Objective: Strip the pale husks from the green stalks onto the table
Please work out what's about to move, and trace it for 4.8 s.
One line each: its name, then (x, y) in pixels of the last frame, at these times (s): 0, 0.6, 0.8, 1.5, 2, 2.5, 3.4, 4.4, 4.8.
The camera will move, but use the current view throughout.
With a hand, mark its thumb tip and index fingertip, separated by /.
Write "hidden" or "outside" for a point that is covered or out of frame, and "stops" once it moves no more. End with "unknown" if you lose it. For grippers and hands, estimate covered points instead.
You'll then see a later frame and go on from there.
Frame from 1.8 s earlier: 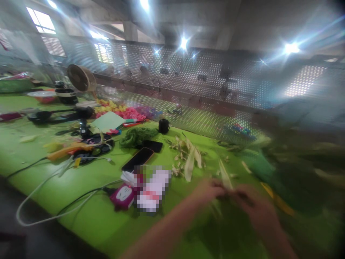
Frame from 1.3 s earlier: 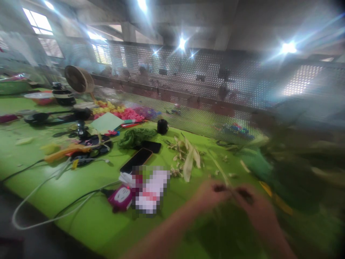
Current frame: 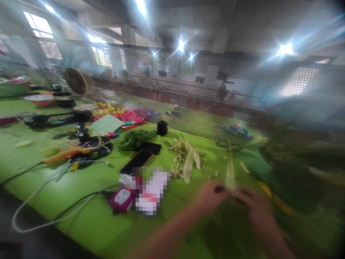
right hand: (236, 192)/(236, 195) (231, 196)/(226, 192) (231, 195)/(228, 193) (234, 191)/(234, 190) (236, 190)/(234, 193) (231, 194)/(229, 192) (232, 191)/(233, 196) (232, 192)/(234, 193) (232, 191)/(232, 196)

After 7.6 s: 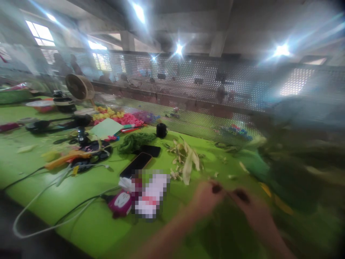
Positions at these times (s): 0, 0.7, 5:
right hand: (230, 192)/(231, 195) (229, 189)/(233, 195) (239, 188)/(237, 189)

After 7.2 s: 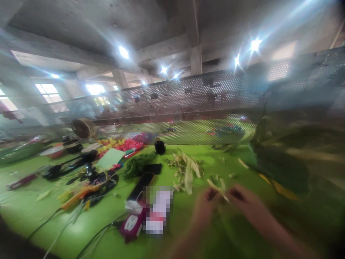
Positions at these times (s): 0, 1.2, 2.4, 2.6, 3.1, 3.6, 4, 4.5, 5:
left hand: (224, 194)/(222, 199) (223, 193)/(222, 196) (227, 195)/(227, 192) (221, 192)/(220, 193) (220, 191)/(218, 194) (220, 195)/(221, 196) (222, 196)/(223, 199) (223, 195)/(222, 196) (223, 195)/(224, 196)

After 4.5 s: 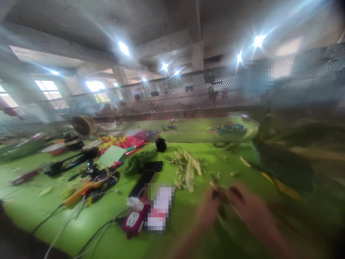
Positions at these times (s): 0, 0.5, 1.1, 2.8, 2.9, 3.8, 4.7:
green stalk with pale husks: (222, 194) (220, 193) (218, 191) (204, 184) (205, 184) (220, 193) (208, 185)
left hand: (225, 193)/(224, 194) (226, 193)/(226, 194) (221, 191)/(220, 192) (207, 180)/(206, 183) (209, 181)/(207, 183) (226, 197)/(229, 191) (210, 182)/(211, 178)
right hand: (228, 191)/(227, 194) (227, 191)/(226, 194) (224, 195)/(225, 201) unknown

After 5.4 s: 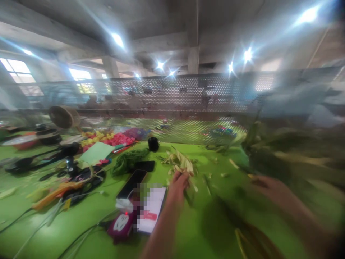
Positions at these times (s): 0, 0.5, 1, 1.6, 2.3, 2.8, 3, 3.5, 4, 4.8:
green stalk with pale husks: (187, 180) (195, 183) (204, 186) (204, 187) (211, 190) (212, 190) (212, 190) (209, 189) stops

